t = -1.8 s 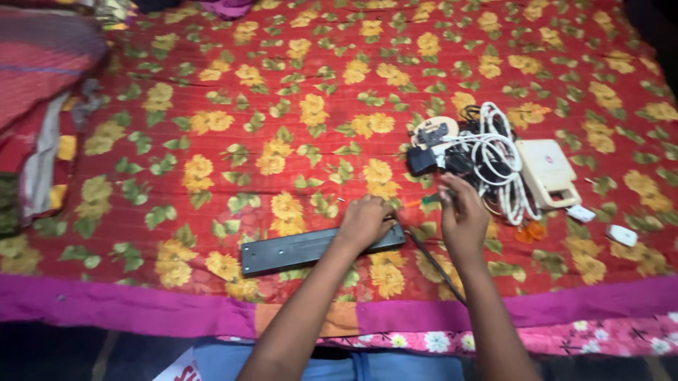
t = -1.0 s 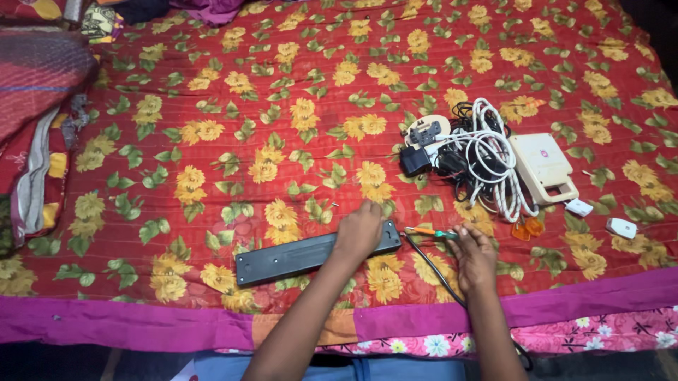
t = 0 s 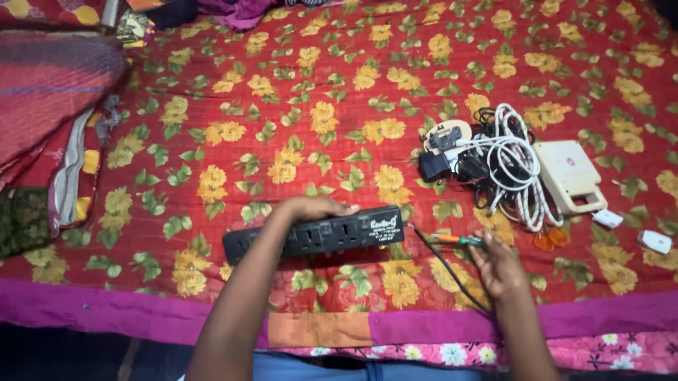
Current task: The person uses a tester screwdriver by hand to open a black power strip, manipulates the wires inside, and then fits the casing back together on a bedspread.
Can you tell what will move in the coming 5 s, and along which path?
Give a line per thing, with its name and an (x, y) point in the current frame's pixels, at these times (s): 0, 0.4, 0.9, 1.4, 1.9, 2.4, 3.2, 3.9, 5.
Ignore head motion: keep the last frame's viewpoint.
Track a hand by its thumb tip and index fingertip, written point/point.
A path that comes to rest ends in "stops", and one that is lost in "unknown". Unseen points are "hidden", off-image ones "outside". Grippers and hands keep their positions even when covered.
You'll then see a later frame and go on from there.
black power strip: (315, 236) (291, 230) (336, 284) (339, 286) (338, 287) (341, 283) (337, 279) (374, 279) (375, 281)
green and orange tester screwdriver: (458, 239) (489, 239) (473, 257) (461, 278) (442, 283) (453, 284) (435, 275) (407, 265) (407, 283)
left hand: (354, 208)/(352, 222) (339, 205)/(334, 210) (384, 296)/(367, 253) (383, 294)/(364, 254) (385, 297)/(363, 258) (389, 302)/(362, 260) (386, 301)/(361, 257) (381, 300)/(358, 256) (379, 297)/(357, 257)
right hand: (487, 231)/(485, 229) (500, 234)/(493, 234) (502, 263)/(503, 250) (473, 288)/(483, 275) (452, 298)/(461, 286) (428, 298)/(441, 249) (419, 299)/(419, 255) (414, 257)/(424, 247) (414, 301)/(415, 286)

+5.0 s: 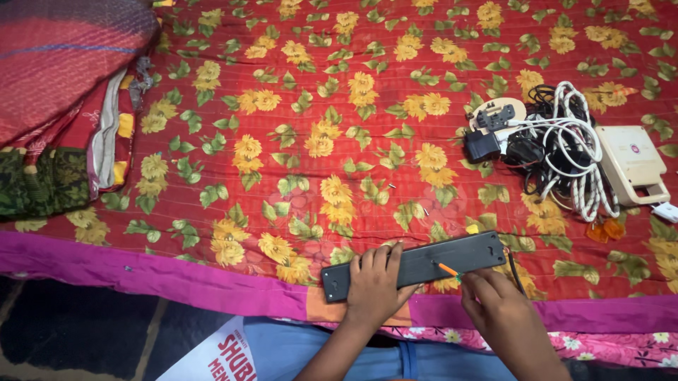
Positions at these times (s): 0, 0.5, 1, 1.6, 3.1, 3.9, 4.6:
green and orange tester screwdriver: (457, 274) (455, 273) hidden hidden (454, 258) (450, 258) (444, 262)
left hand: (420, 284)/(397, 241) (420, 284)/(398, 241) (421, 287)/(401, 243) (429, 261)/(432, 240) (417, 241)/(426, 231) (418, 247)/(424, 238) (421, 245)/(430, 239)
right hand: (464, 294)/(465, 277) (461, 286)/(466, 267) (454, 266)/(459, 266) (449, 261)/(446, 253) (452, 261)/(461, 249) (453, 267)/(463, 254) (445, 275)/(457, 265)

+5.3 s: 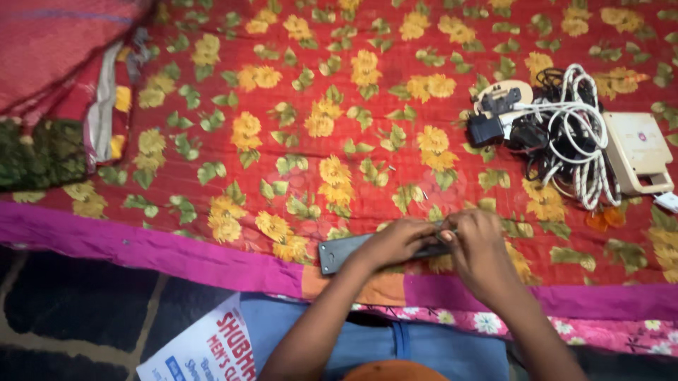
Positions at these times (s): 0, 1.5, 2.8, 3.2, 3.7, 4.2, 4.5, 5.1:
green and orange tester screwdriver: (445, 229) (446, 228) (413, 283) (412, 283) (434, 284) (462, 269) (466, 269) (465, 262)
left hand: (433, 242)/(442, 233) (436, 238)/(440, 232) (430, 251)/(433, 239) (426, 238)/(429, 237) (428, 244)/(422, 211) (423, 264)/(416, 222) (421, 263)/(420, 222) (422, 262)/(421, 220)
right hand: (449, 236)/(451, 220) (453, 218)/(450, 205) (405, 282)/(417, 243) (406, 301)/(403, 280) (441, 289)/(445, 272) (459, 274)/(473, 265) (463, 273)/(477, 267) (465, 266)/(471, 260)

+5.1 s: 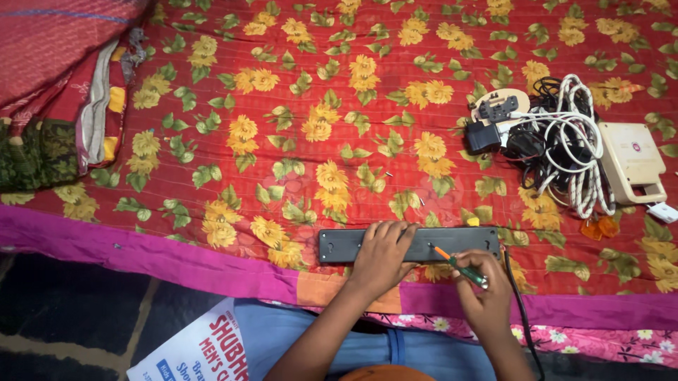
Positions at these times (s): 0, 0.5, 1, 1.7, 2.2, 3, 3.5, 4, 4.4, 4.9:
green and orange tester screwdriver: (458, 266) (461, 253) (455, 247) (451, 243) (450, 243) (452, 234) (448, 230) (446, 236) (447, 232) (437, 221)
left hand: (415, 265)/(415, 224) (417, 266)/(415, 224) (416, 266)/(414, 225) (417, 266)/(413, 224) (417, 267)/(416, 225) (420, 267)/(416, 225) (427, 265)/(416, 221) (427, 265)/(416, 222) (443, 247)/(447, 224) (441, 234)/(428, 219)
right hand: (458, 270)/(464, 264) (462, 258)/(481, 238) (456, 244)/(476, 232) (461, 247)/(462, 228) (447, 246)/(460, 222) (470, 235)/(463, 213) (457, 228)/(465, 206) (463, 234)/(459, 215) (464, 241)/(449, 211) (442, 216)/(446, 196)

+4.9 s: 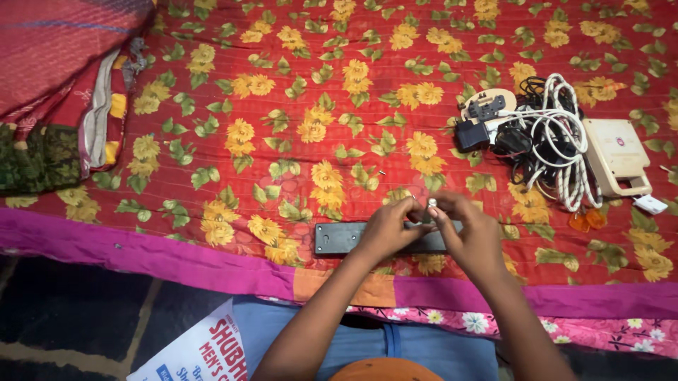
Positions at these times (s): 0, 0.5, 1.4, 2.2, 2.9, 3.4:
green and orange tester screwdriver: (428, 215) (427, 221) (429, 214) (419, 205) (448, 241) (450, 243)
left hand: (433, 229)/(420, 214) (421, 231)/(424, 217) (423, 225)/(429, 214) (419, 260)/(398, 217) stops
right hand: (432, 210)/(436, 191) (440, 223)/(430, 203) (430, 212)/(432, 195) (411, 194)/(418, 167) (438, 239)/(469, 238) (439, 241)/(468, 238)

